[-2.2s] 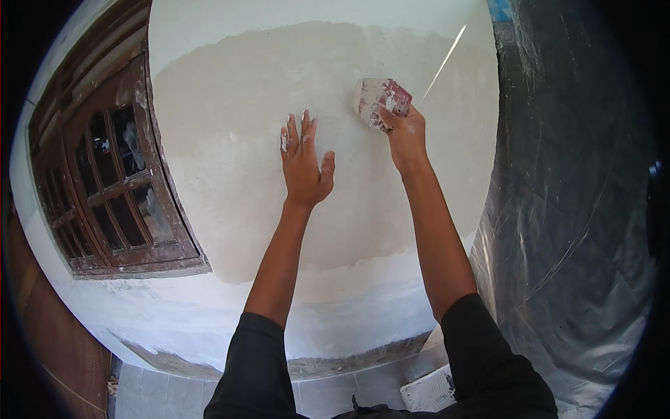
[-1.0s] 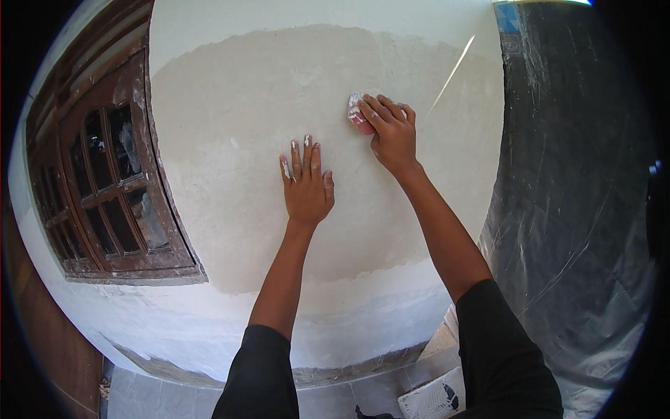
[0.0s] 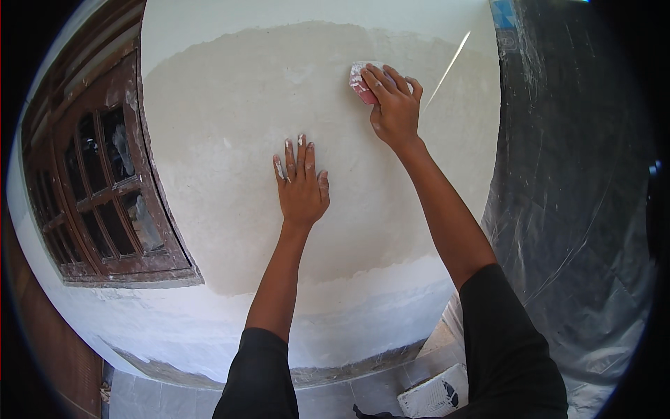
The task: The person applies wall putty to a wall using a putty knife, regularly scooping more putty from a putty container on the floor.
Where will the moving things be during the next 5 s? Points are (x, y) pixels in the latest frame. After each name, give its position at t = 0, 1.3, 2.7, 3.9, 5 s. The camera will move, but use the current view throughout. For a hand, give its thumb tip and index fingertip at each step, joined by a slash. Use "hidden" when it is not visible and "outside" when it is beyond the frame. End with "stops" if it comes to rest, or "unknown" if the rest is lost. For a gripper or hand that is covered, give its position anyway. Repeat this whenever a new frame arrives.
red putty scraper smeared with putty: (366, 83) (354, 92) (362, 83) (372, 80) (365, 182)
right hand: (379, 106)/(363, 78) (369, 112)/(349, 83) (379, 101)/(359, 76) (386, 109)/(368, 76) (379, 185)/(362, 165)

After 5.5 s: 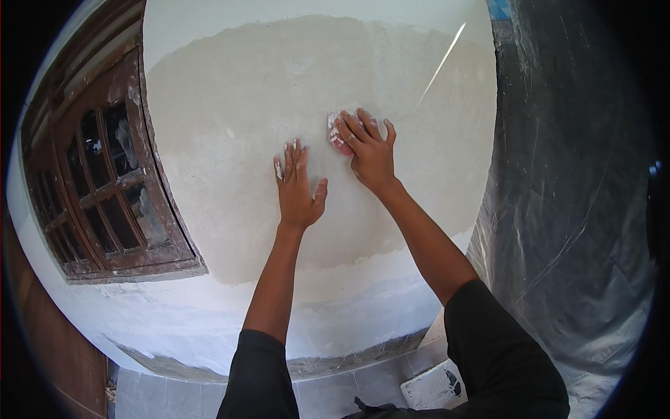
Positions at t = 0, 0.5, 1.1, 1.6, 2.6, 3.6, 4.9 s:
red putty scraper smeared with putty: (343, 132) (427, 350) (468, 397) (467, 397) (469, 412) (450, 393) (453, 402)
left hand: (325, 178)/(306, 147) (393, 330)/(385, 307) (438, 416)/(432, 400) outside/(436, 401) outside/(436, 400) outside/(439, 400) (409, 417)/(413, 397)
right hand: (361, 149)/(341, 125) (428, 355)/(425, 346) (464, 398)/(463, 392) (467, 401)/(465, 394) (471, 413)/(471, 410) (451, 401)/(449, 394) (448, 412)/(451, 404)

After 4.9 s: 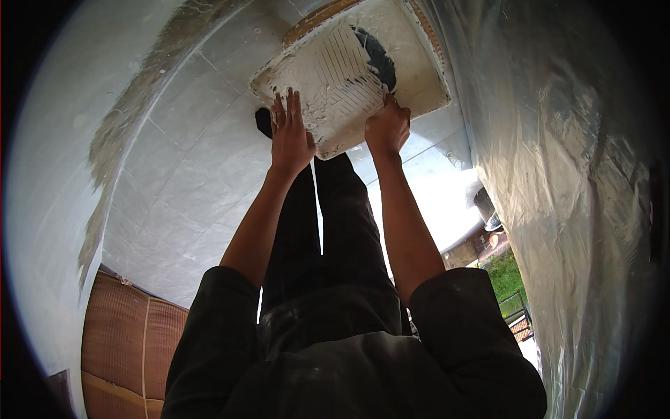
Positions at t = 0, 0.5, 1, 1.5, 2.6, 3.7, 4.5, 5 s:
red putty scraper smeared with putty: (385, 94) (380, 82) (368, 79) (361, 85) (396, 65) hidden hidden hidden
left hand: (302, 131)/(294, 91) (296, 123)/(289, 82) (304, 121)/(298, 77) (305, 123)/(300, 80) unknown
right hand: (377, 117)/(381, 99) (377, 95)/(380, 76) (372, 93)/(367, 77) (369, 98)/(363, 84) (426, 89)/outside unknown

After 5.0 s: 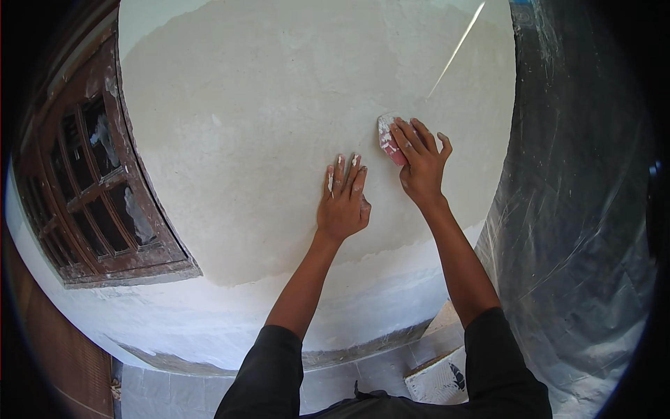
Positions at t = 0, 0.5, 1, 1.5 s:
red putty scraper smeared with putty: (394, 139) (374, 151) (389, 132) (381, 105)
left hand: (359, 196)/(361, 166) (347, 193)/(348, 161) stops
right hand: (413, 146)/(394, 117) (398, 157)/(380, 129) (404, 148)/(387, 119) (396, 126)/(380, 94)

